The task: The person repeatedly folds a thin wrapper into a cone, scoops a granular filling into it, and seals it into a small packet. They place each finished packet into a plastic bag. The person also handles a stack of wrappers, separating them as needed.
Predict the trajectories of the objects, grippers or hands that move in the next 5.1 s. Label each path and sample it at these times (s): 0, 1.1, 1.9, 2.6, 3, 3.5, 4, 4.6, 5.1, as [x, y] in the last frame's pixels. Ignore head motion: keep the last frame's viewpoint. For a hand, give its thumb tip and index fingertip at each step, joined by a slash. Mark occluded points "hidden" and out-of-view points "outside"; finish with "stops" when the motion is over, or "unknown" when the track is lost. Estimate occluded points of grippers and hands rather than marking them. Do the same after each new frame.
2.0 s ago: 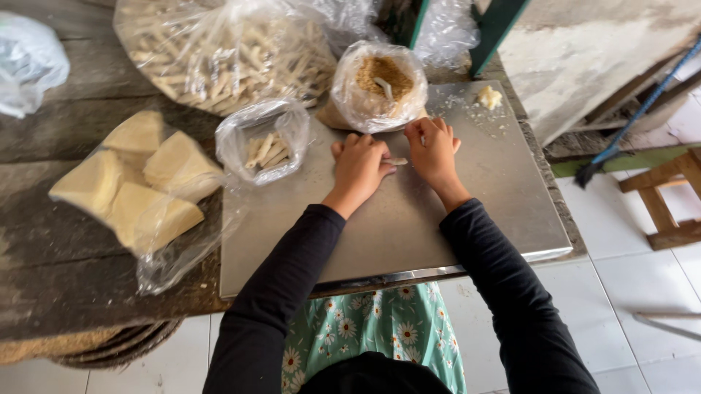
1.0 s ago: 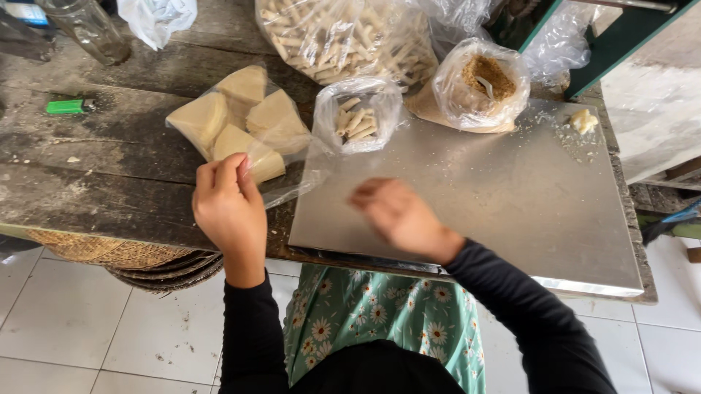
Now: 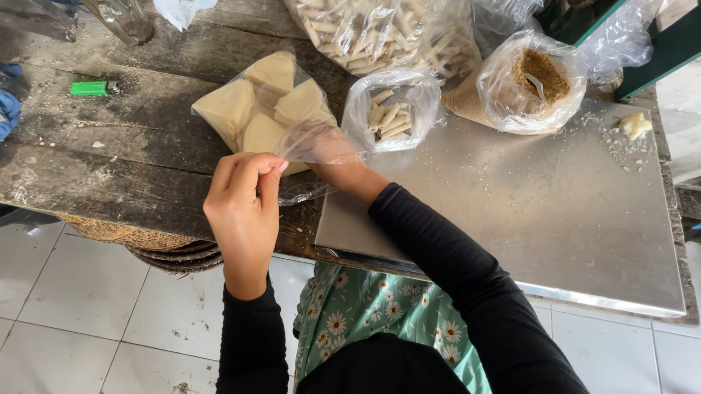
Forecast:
small stack of triangular wrappers: hidden [268, 131] [506, 167] [700, 220] [558, 201] [517, 168] [524, 163] [511, 175] [517, 180]
left hand: [277, 161]/[275, 161] [284, 164]/[280, 165] [354, 203]/[350, 202] [555, 221]/[557, 218] [511, 168]/[554, 230] [495, 138]/[519, 157] [504, 183]/[526, 162] [495, 175]/[515, 163] [500, 176]/[518, 170]
right hand: [301, 154]/[291, 148] [292, 152]/[289, 125] [525, 162]/[530, 158] outside [579, 189]/[571, 174] [559, 159]/[543, 156] [522, 187]/[529, 168] [518, 173]/[516, 167] [659, 121]/[652, 114]

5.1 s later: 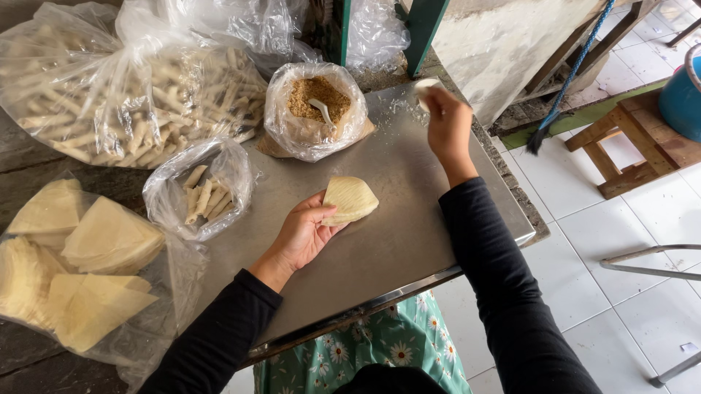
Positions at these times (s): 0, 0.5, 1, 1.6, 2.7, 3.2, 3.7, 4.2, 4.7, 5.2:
thin triangular wrapper: [425, 92] [410, 119] [410, 128] [410, 128] hidden hidden hidden hidden hidden hidden
thin triangular wrapper: hidden hidden hidden hidden [409, 130] [410, 130] [408, 131] [408, 147] stops
left hand: [332, 206]/[347, 190] [332, 207]/[348, 191] [335, 214]/[349, 191] [342, 207]/[348, 184] [338, 205]/[349, 194] [338, 204]/[350, 194] [336, 203]/[350, 194] [346, 219]/[352, 189] stops
right hand: [427, 99]/[420, 95] [421, 133]/[405, 128] [383, 166]/[378, 150] [349, 206]/[343, 202] [429, 142]/[408, 131] [420, 146]/[406, 131] [402, 146]/[405, 134] [352, 217]/[350, 207] [354, 216]/[352, 211] [369, 212]/[356, 203]

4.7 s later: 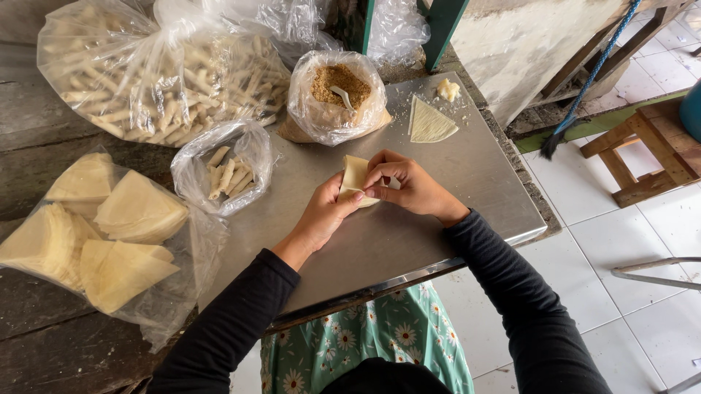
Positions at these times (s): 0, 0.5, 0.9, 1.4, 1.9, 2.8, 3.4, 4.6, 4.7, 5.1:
thin triangular wrapper: hidden hidden hidden [362, 176] [402, 133] [427, 122] [435, 123] stops
thin triangular wrapper: hidden hidden hidden hidden hidden hidden hidden hidden [363, 177] [400, 140]
right hand: [369, 196]/[368, 191] [384, 193]/[372, 183] [374, 191]/[374, 185] [369, 180]/[371, 172] [416, 131]/[412, 130] [442, 135]/[427, 124] [374, 201]/[370, 186] [375, 195]/[369, 191] [372, 200]/[369, 192] [421, 135]/[414, 128]

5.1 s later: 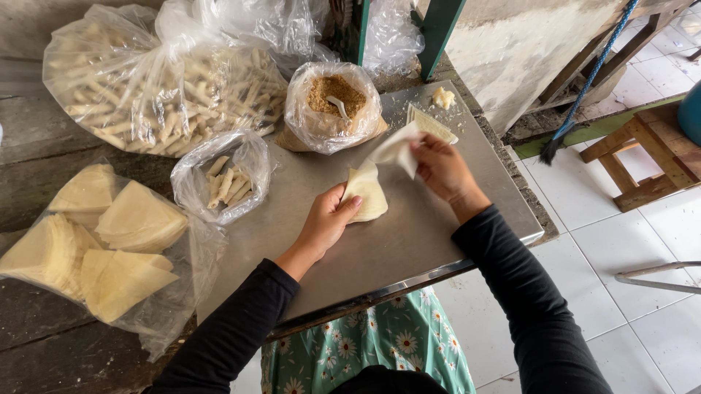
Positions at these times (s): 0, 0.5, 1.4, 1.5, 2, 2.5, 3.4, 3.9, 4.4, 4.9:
thin triangular wrapper: [396, 149] [426, 135] [426, 135] [427, 135] [426, 135] [431, 136] [431, 136] hidden hidden hidden
thin triangular wrapper: hidden hidden hidden hidden hidden hidden [380, 172] [431, 141] stops
right hand: [417, 144]/[410, 137] [440, 137]/[424, 131] [447, 145]/[427, 136] [446, 146]/[426, 137] [440, 147]/[424, 139] [382, 181]/[386, 158] [388, 173]/[383, 173] [440, 141]/[430, 139] [440, 148]/[431, 145] [441, 153]/[432, 146]

